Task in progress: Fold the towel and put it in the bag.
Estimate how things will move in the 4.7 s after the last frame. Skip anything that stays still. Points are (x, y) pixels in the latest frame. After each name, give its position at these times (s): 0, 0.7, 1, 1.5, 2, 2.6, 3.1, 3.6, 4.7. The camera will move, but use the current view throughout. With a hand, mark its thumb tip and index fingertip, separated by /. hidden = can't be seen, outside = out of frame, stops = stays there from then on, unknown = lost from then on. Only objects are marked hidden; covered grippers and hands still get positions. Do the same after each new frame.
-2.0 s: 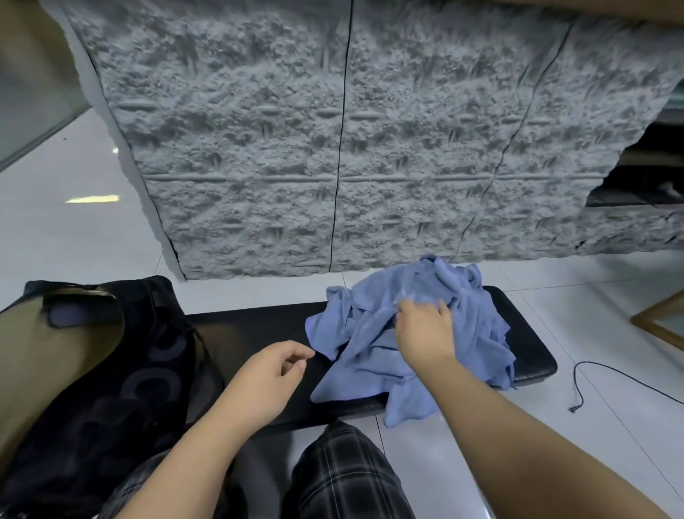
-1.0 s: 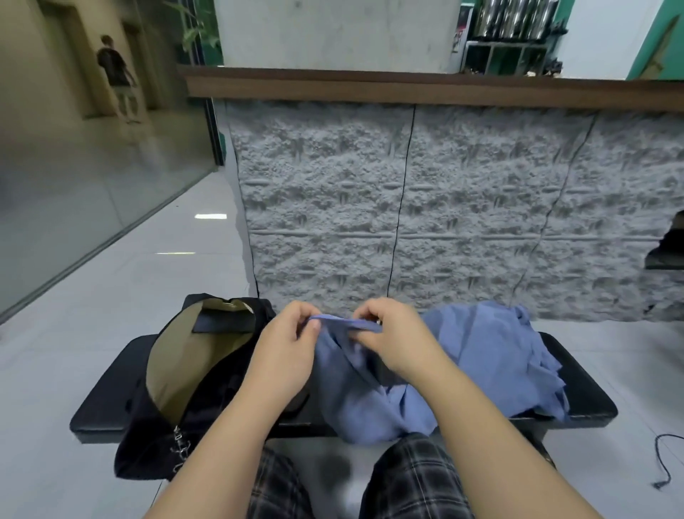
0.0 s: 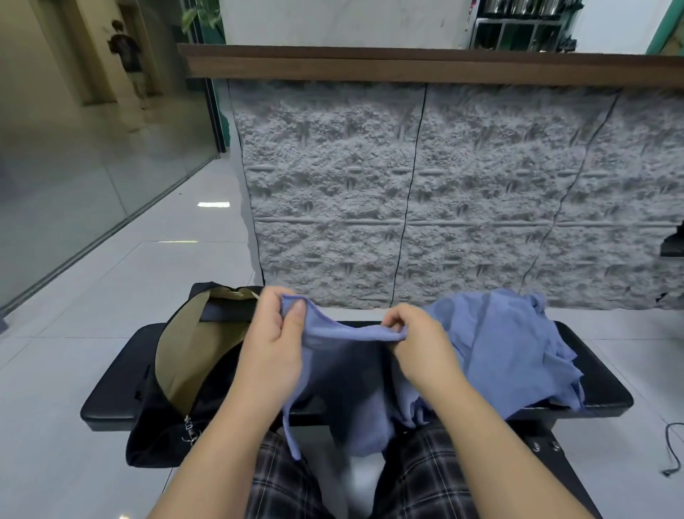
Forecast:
blue towel: (347, 380) (352, 396) (339, 394) (336, 373) (343, 406) (305, 398) (371, 403) (357, 411) (369, 404)
left hand: (302, 296)/(304, 309) (353, 343)/(358, 313) (323, 330)/(331, 331) (306, 315)/(310, 283) (320, 314)/(338, 316) (280, 304)/(280, 285) (355, 353)/(353, 311) (349, 319)/(352, 322) (369, 319)/(354, 329)
right hand: (405, 341)/(383, 330) (352, 322)/(368, 332) (384, 331)/(367, 320) (399, 306)/(401, 321) (357, 330)/(352, 325) (391, 327)/(400, 330) (369, 321)/(361, 318) (355, 319)/(330, 319) (377, 294)/(373, 298)

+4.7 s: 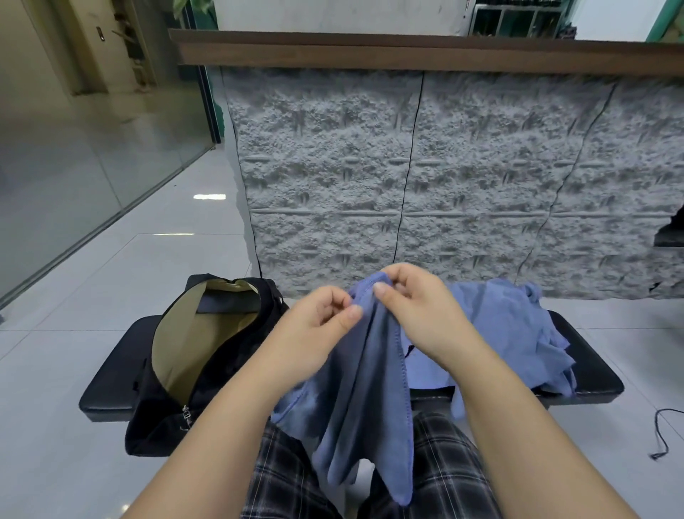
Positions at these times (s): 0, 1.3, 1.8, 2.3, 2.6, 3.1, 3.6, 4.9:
blue towel: (363, 391) (356, 344) (348, 343) (359, 360) (355, 351) (342, 378) (333, 374) (354, 367)
left hand: (364, 307)/(349, 318) (240, 293)/(242, 298) (224, 281)/(225, 286) (275, 274)/(282, 274) (322, 303)/(322, 283) (348, 298)/(343, 291) (351, 294)/(339, 289) (315, 315)/(296, 319)
right hand: (372, 283)/(368, 286) (477, 288)/(474, 288) (475, 273)/(471, 278) (443, 273)/(465, 280) (400, 256)/(405, 267) (350, 285)/(340, 285) (348, 298)/(334, 294) (406, 305)/(403, 304)

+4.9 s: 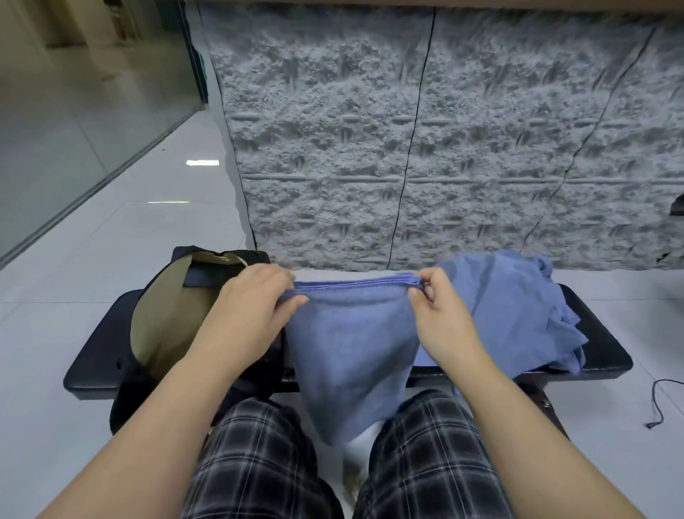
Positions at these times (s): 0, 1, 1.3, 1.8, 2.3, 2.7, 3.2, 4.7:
blue towel: (353, 353) (348, 328) (344, 322) (343, 328) (341, 323) (341, 325) (342, 326) (339, 320)
left hand: (307, 296)/(287, 300) (313, 264)/(315, 259) (310, 258)/(312, 254) (341, 333)/(337, 315) (306, 368)/(330, 336) (306, 402)/(320, 362) (315, 367)/(322, 354) (307, 347)/(308, 350)
right hand: (411, 284)/(408, 282) (381, 269)/(381, 267) (374, 265)/(373, 264) (365, 322)/(370, 309) (379, 353)/(380, 355) (381, 353)/(376, 336) (384, 349)/(384, 329) (368, 348)/(369, 349)

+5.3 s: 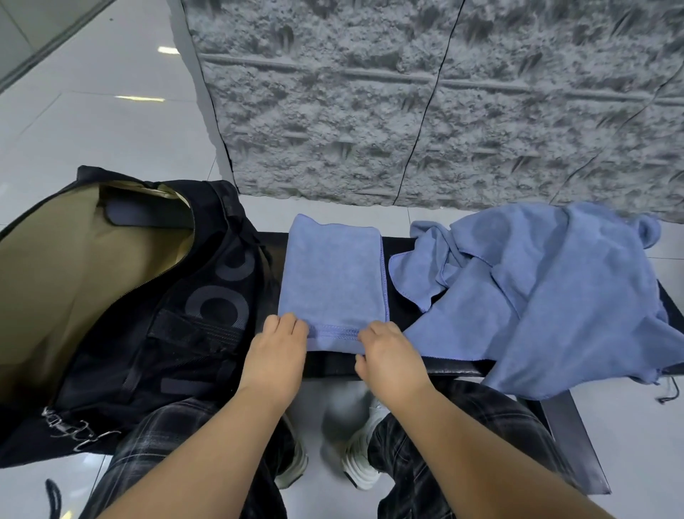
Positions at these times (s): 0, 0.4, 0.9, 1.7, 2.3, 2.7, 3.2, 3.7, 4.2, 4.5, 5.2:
blue towel: (333, 289) (334, 283) (329, 288) (330, 287) (336, 294) (337, 293) (342, 299) (341, 310) (342, 302) (341, 306) (330, 317)
left hand: (289, 382)/(299, 348) (285, 365)/(297, 338) (291, 337)/(298, 331) (315, 366)/(316, 333) (303, 325)/(308, 320) (312, 319)/(315, 315) (319, 328)/(317, 309) (324, 316)/(322, 320) (342, 314)/(323, 298) (324, 327)/(326, 292) (316, 297)/(306, 293)
right hand: (364, 391)/(363, 370) (366, 336)/(362, 326) (372, 322)/(373, 319) (358, 322)/(363, 311) (365, 318)/(371, 319) (345, 340)/(343, 306) (348, 334)/(355, 322) (352, 326)/(353, 309) (361, 313)/(358, 291) (365, 306)/(365, 298) (337, 324)/(342, 304)

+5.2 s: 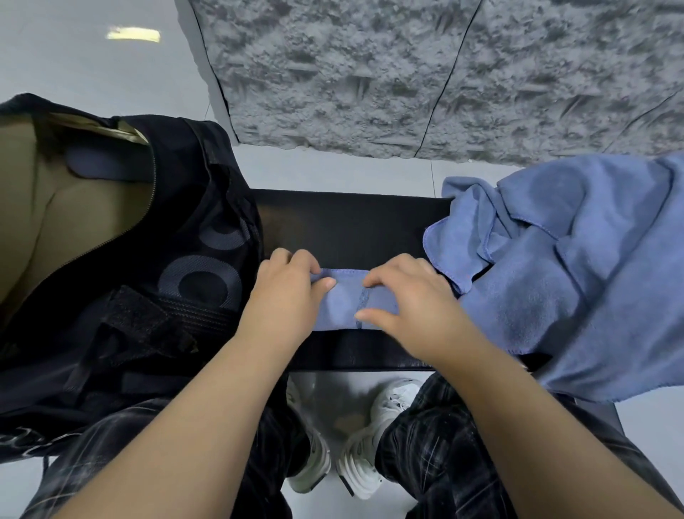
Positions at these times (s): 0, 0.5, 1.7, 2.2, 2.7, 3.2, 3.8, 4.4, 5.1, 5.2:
blue towel: (345, 300) (346, 291) (167, 62) (116, 128) (138, 209) (222, 195) (223, 191) hidden hidden hidden
left hand: (327, 275)/(315, 268) (310, 249)/(284, 254) (12, 108)/(6, 72) outside outside outside outside outside outside outside
right hand: (355, 310)/(361, 284) (347, 313)/(353, 270) (21, 24)/(86, 27) outside/(72, 101) (127, 216)/(101, 178) (132, 196)/(130, 161) (142, 182)/(133, 158) (149, 194)/(145, 173) (127, 210)/(128, 182) (125, 212)/(122, 180)

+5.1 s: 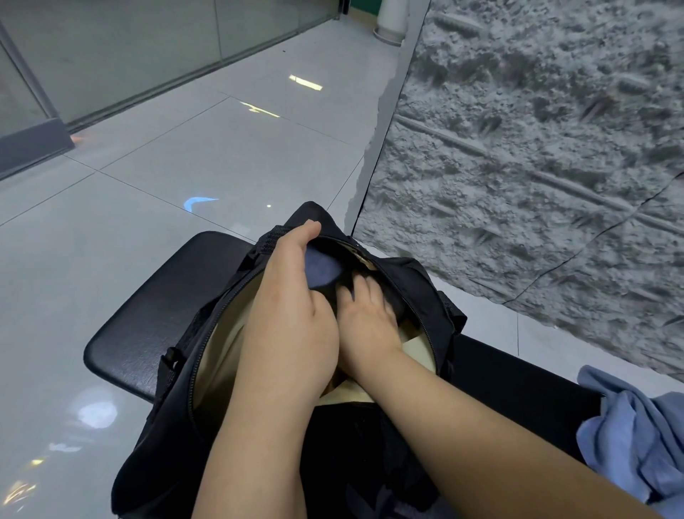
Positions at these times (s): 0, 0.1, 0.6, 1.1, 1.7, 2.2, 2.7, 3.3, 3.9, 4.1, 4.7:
blue towel: hidden hidden (385, 296) (391, 302) (401, 310) stops
blue towel: hidden hidden hidden hidden outside outside outside outside outside outside (644, 484)
left hand: (299, 299)/(318, 219) (298, 302)/(319, 221) (310, 294)/(331, 223) (360, 330)/(374, 274) (498, 414)/(540, 390) (549, 475)/(546, 450) (558, 485)/(555, 454) (603, 494)/(643, 492) (634, 463)/(629, 457) (580, 419)/(590, 425) (481, 366)/(494, 356)
right hand: (339, 309)/(341, 282) (338, 310)/(339, 280) (327, 322)/(334, 281) (372, 316)/(355, 305) (603, 442)/(573, 408) outside outside (662, 516)/(661, 509) (676, 474)/(673, 471) (669, 461)/(661, 458) outside/(672, 439)

